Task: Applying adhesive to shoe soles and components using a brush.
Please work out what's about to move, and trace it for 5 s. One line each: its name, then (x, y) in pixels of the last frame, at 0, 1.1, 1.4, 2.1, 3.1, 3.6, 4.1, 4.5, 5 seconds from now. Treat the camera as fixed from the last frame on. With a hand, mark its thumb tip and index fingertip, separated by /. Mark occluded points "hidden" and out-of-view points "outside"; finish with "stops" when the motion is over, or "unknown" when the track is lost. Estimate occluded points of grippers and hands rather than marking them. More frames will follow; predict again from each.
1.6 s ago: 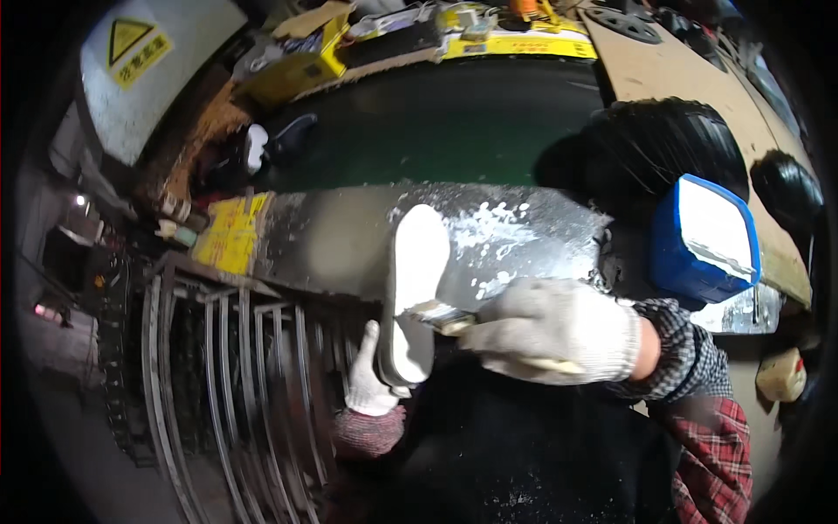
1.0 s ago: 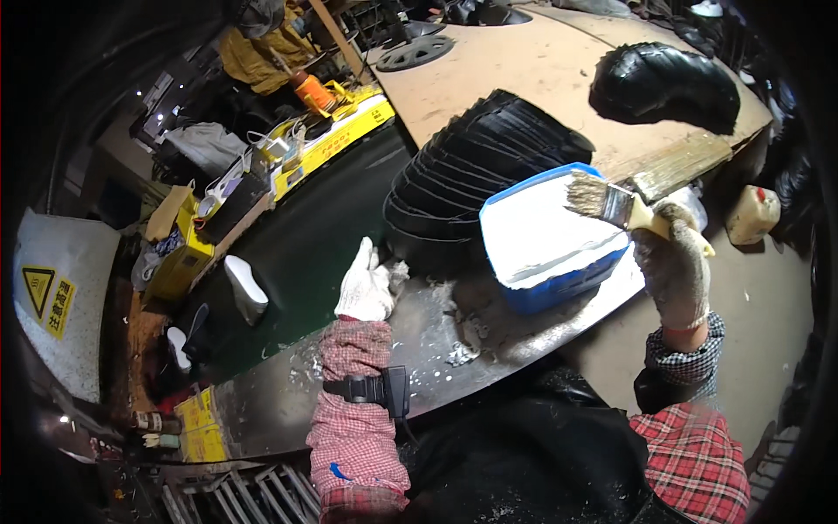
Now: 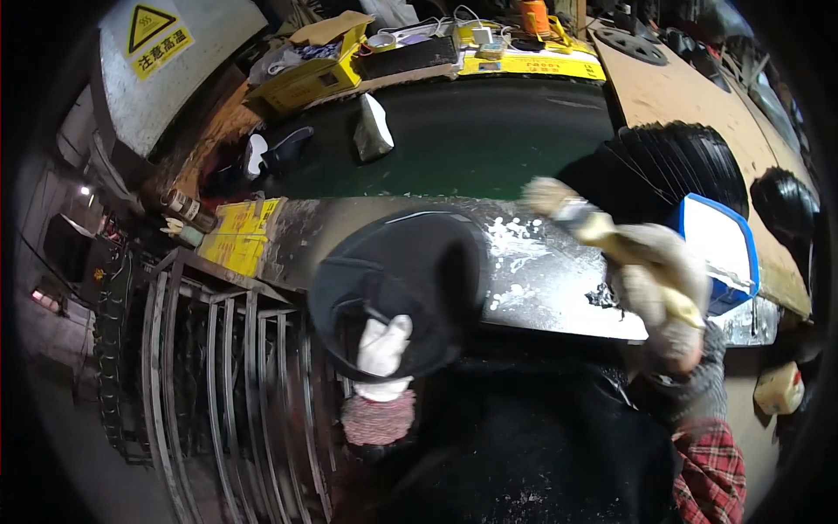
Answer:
wooden-handled glue brush: (609, 240) (595, 284) (608, 217) (576, 296) (559, 310) (580, 304) (752, 265) (739, 283) (504, 320)
black shoe upper: (399, 291) (436, 263) (409, 292) (349, 126) stops
shoe last with white sole: hidden hidden hidden hidden hidden (369, 428) (419, 304) (435, 331) (461, 337)
left hand: (396, 327)/(394, 302) (410, 269)/(414, 302) (421, 312)/(421, 300) (391, 178)/(399, 165) (362, 509)/(360, 509) (365, 448)/(378, 436) (386, 379)/(437, 328) (392, 354)/(461, 363) (412, 365)/(455, 358)
right hand: (631, 270)/(628, 237) (595, 297)/(585, 286) (620, 237)/(609, 215) (601, 317)/(601, 294) (571, 317)/(566, 301) (583, 314)/(585, 297) (758, 261)/(754, 255) (761, 283)/(750, 276) (524, 319)/(519, 310)

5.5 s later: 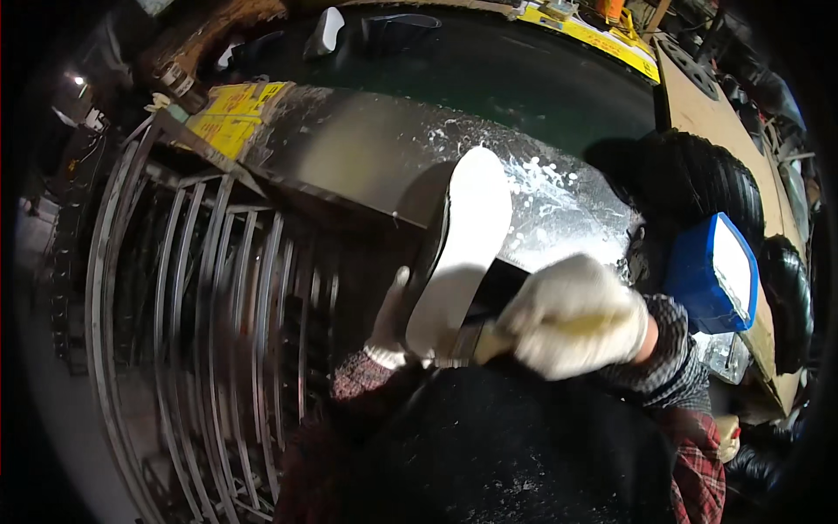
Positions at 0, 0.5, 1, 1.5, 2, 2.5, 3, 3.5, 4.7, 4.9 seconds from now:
wooden-handled glue brush: (504, 341) (536, 315) (537, 255) (805, 260) (742, 183) (800, 276) (764, 327) (742, 344) (663, 327) (631, 364)
shoe last with white sole: (458, 252) (453, 251) (432, 258) (437, 39) stops
black shoe upper: hidden hidden hidden hidden hidden (581, 103) (532, 209) (506, 233) (542, 231) (535, 226)
left hand: (396, 267)/(460, 268) (401, 263)/(449, 262) (369, 265)/(429, 270) (414, 80)/(431, 92) (613, 129)/(624, 160) (571, 119)/(553, 108) (516, 204)/(528, 158) (482, 268)/(473, 287) (499, 222)/(501, 210) (515, 254)/(514, 235)
right hand: (515, 329)/(514, 317) (569, 336)/(556, 317) (537, 280)/(530, 252) (799, 255)/(798, 245) (729, 193)/(734, 183) (792, 285)/(801, 270) (764, 323)/(764, 314) (743, 363)/(748, 348) (669, 342)/(659, 323) (643, 376)/(641, 358)

